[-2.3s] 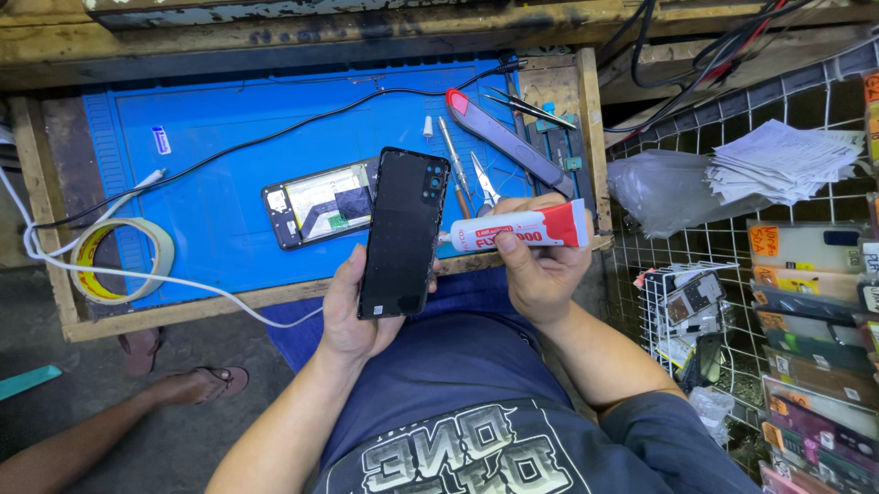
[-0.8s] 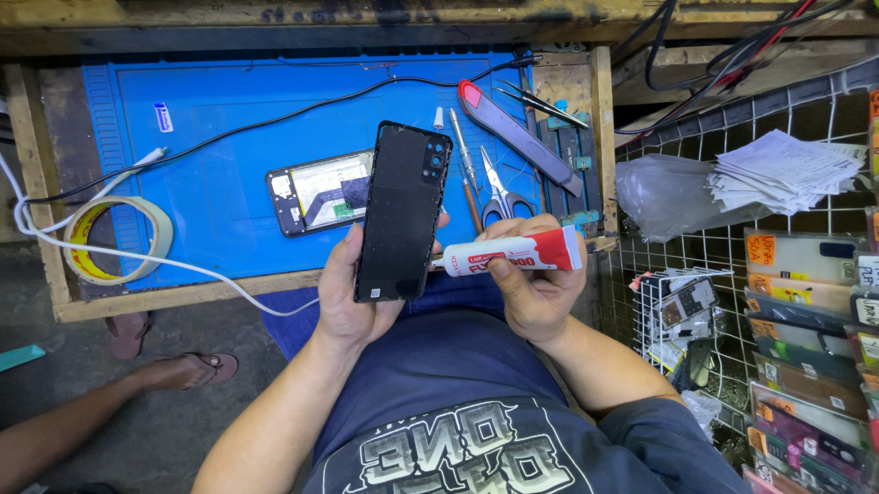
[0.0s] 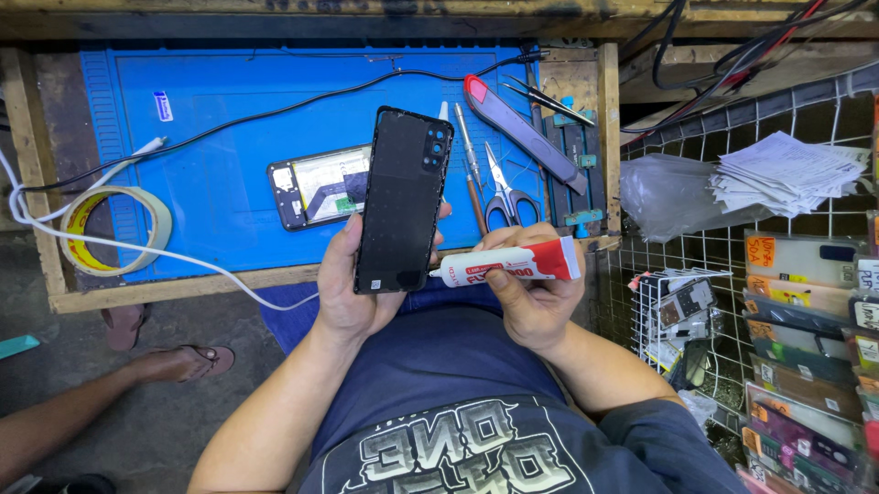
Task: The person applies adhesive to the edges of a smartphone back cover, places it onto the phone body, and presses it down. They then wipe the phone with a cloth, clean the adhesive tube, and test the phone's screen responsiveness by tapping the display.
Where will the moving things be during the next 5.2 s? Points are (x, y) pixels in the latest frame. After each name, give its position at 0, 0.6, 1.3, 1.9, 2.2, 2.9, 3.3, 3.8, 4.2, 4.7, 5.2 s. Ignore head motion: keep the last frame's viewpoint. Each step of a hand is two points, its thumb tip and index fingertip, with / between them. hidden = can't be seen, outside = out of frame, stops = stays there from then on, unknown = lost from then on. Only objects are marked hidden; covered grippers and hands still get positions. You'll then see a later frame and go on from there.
dark phone back cover: (404, 202) (398, 199) (396, 197) (400, 198) (403, 199) (412, 202) (419, 204) (416, 203) (411, 201) (407, 198) (359, 194)
red and white adhesive tube: (508, 263) (505, 265) (497, 272) (484, 273) (481, 273) (466, 275) (458, 274) (462, 273) (474, 272) (486, 269) (548, 193)
left hand: (348, 215)/(415, 191) (344, 213)/(411, 188) (341, 212)/(409, 186) (346, 213)/(413, 191) (351, 214)/(417, 193) (362, 217)/(429, 196) (369, 220)/(433, 202) (365, 220)/(429, 199) (361, 218)/(423, 195) (356, 215)/(415, 191) (347, 263)/(349, 166)
right hand: (489, 272)/(518, 248) (488, 273)/(518, 249) (477, 282)/(505, 254) (465, 284)/(494, 252) (462, 284)/(489, 252) (446, 288)/(477, 255) (437, 289)/(467, 252) (440, 288)/(471, 252) (452, 284)/(482, 254) (465, 280)/(493, 252) (563, 198)/(568, 146)

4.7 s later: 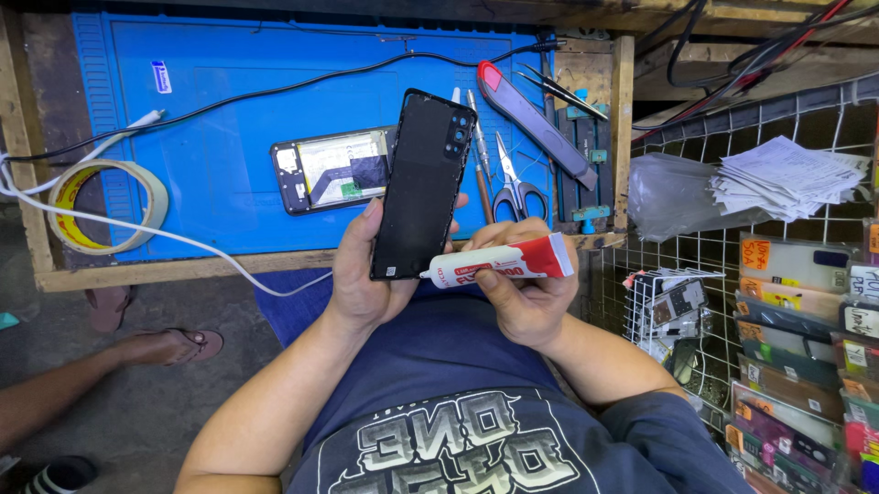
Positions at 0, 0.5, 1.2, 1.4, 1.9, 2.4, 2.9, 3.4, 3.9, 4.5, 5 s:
dark phone back cover: (423, 187) (380, 181) (373, 169) (374, 167) (375, 162) (375, 157) (358, 164) (358, 164) (355, 160) (356, 169) (358, 169)
red and white adhesive tube: (499, 263) (559, 188) (535, 182) (532, 181) (527, 159) (552, 182) stops
left hand: (371, 201)/(431, 179) (367, 252)/(368, 150) (356, 216)/(346, 107) (359, 214)/(353, 106) (359, 203)/(356, 97) (362, 204)/(355, 93) (237, 180)/(218, 128) (348, 218)/(332, 158) (353, 197)/(340, 145) (341, 201)/(333, 158) (337, 211)/(336, 179)
right hand: (480, 274)/(511, 246) (584, 194)/(589, 141) (539, 191)/(556, 136) (536, 196)/(559, 139) (525, 187)/(547, 139) (432, 194)/(429, 143) (415, 189)/(421, 148) (414, 190)/(406, 129) (412, 183)/(400, 120) (417, 194)/(400, 127) (416, 193)/(401, 127)

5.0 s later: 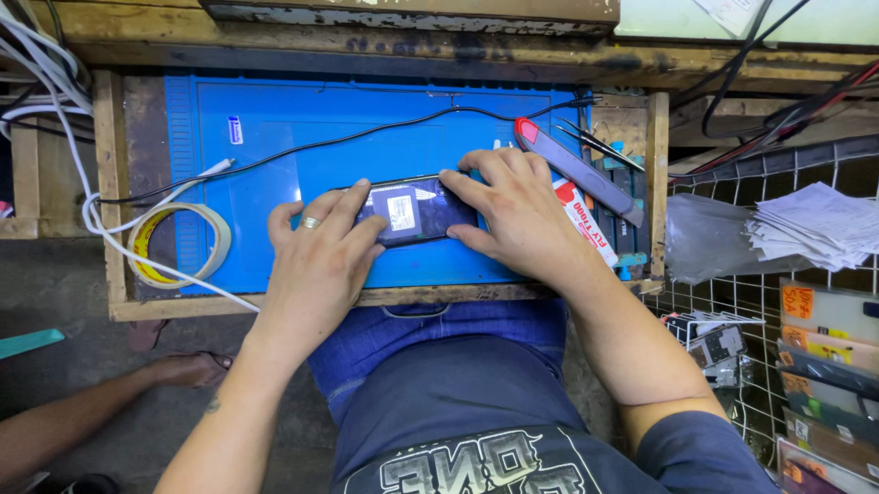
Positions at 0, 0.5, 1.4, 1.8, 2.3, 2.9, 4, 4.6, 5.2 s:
dark phone back cover: (402, 213) (400, 213) (390, 223) (438, 213) (438, 211) (434, 209) (414, 213) stops
left hand: (381, 251)/(381, 222) (371, 261)/(378, 225) (373, 260)/(383, 227) (429, 256)/(428, 217) (432, 255)/(427, 205) (430, 254)/(420, 215) (410, 273)/(402, 228) (377, 280)/(367, 245) (377, 342)/(367, 313)
right hand: (455, 236)/(444, 175) (452, 235)/(441, 175) (515, 258)/(523, 211) (527, 337)/(524, 307) (521, 214)/(528, 192) (513, 201)/(520, 183) (467, 214)/(469, 197) (432, 280)/(427, 266) (455, 333)/(443, 315)

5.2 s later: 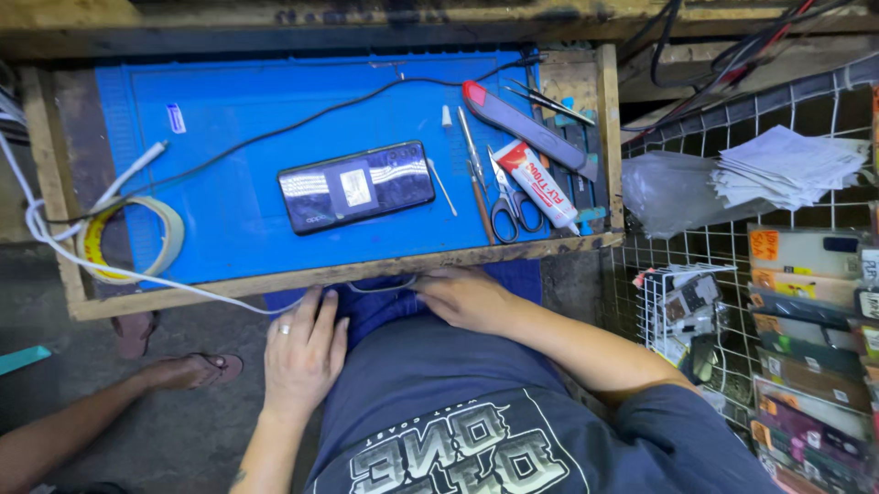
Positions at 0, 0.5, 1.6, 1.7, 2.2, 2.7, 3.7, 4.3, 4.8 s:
small white tube cap: (446, 117) (446, 117) (446, 117) (446, 117) (446, 117) (446, 117) hidden hidden (527, 278)
stained blue cloth: hidden hidden (456, 323) (460, 332) (524, 335) (499, 329) (539, 311) (554, 310) (577, 317)
left hand: (344, 319)/(329, 291) (357, 294)/(340, 275) (382, 359)/(370, 321) (438, 381)/(431, 313) (505, 326)/(492, 306) (478, 308)/(467, 304) (467, 108)/(455, 89) (462, 118)/(466, 100) (564, 288)/(579, 270)
right hand: (423, 302)/(410, 286) (473, 284)/(484, 268) (510, 373)/(524, 356) (512, 385)/(505, 368) (525, 353)/(501, 323) (520, 368)/(500, 346) (558, 319)/(562, 307) (571, 308)/(572, 293) (579, 297)/(580, 271)

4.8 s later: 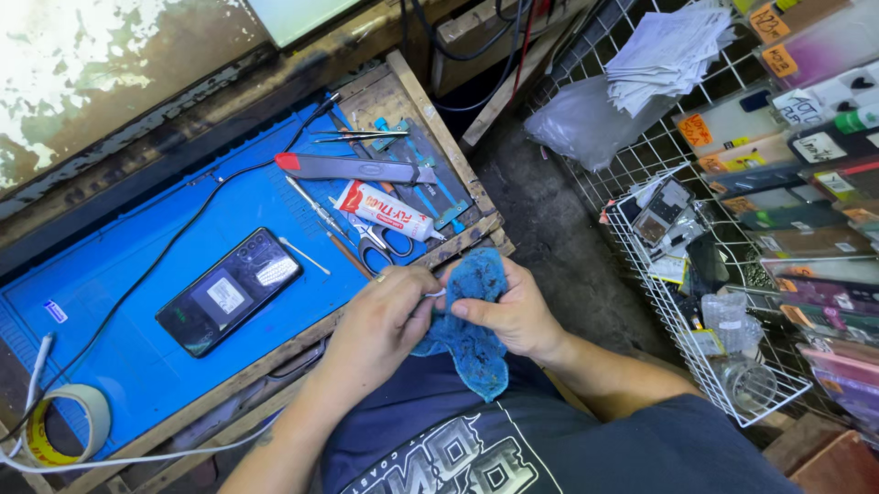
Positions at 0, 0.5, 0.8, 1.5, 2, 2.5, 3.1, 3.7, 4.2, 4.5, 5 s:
red and white adhesive tube: (386, 211) (407, 220) (412, 222) (401, 231) (402, 258) stops
small white tube cap: (437, 294) (454, 278) (448, 277) (459, 265) (468, 246) stops
stained blue cloth: (467, 322) (453, 313) (452, 308) (465, 292) (475, 278) (472, 276) stops
left hand: (428, 307)/(426, 287) (395, 236)/(410, 196) (398, 230)/(413, 197) (401, 254)/(413, 215) (414, 279)/(413, 236) (414, 278)/(412, 235) (414, 279)/(411, 237) stops
right hand: (458, 303)/(454, 277) (466, 279)/(467, 255) (462, 273)/(461, 251) (477, 264)/(478, 244) (483, 249)/(489, 235) stops

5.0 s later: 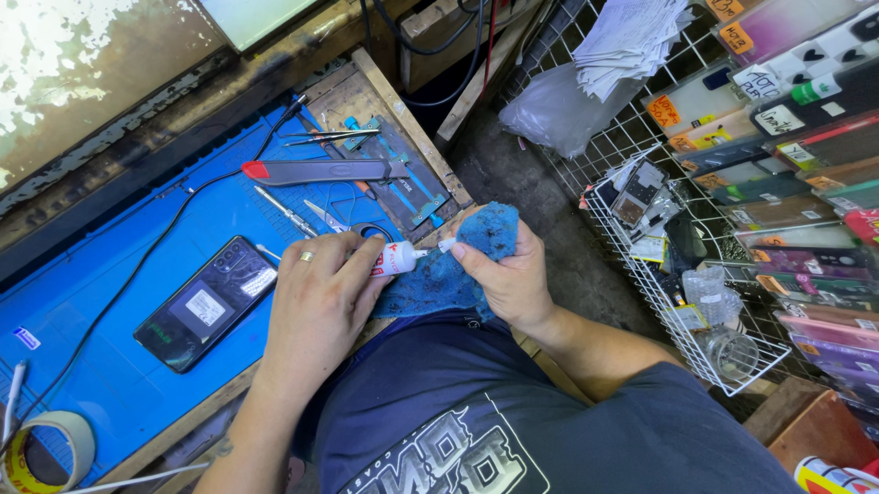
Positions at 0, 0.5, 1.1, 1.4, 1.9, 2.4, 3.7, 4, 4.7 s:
red and white adhesive tube: (379, 261) (380, 261) (380, 261) (379, 261) (369, 266) (374, 276) outside hidden hidden
small white tube cap: (446, 244) (448, 244) (447, 244) (446, 244) (443, 252) (427, 264) hidden hidden hidden
stained blue cloth: (448, 277) (449, 277) (448, 277) (448, 277) (445, 279) (446, 273) (414, 259) (419, 262) (435, 269)
left hand: (388, 281)/(381, 242) (388, 281)/(381, 242) (389, 280)/(382, 241) (389, 282)/(381, 241) (379, 281)/(374, 245) (386, 295)/(382, 253) outside unknown
right hand: (454, 247)/(461, 232) (455, 246)/(462, 231) (455, 246)/(460, 232) (453, 247)/(458, 233) (453, 257)/(454, 252) (441, 268)/(441, 259) (417, 226)/(394, 202) (413, 220)/(389, 206) (455, 236)/(419, 224)

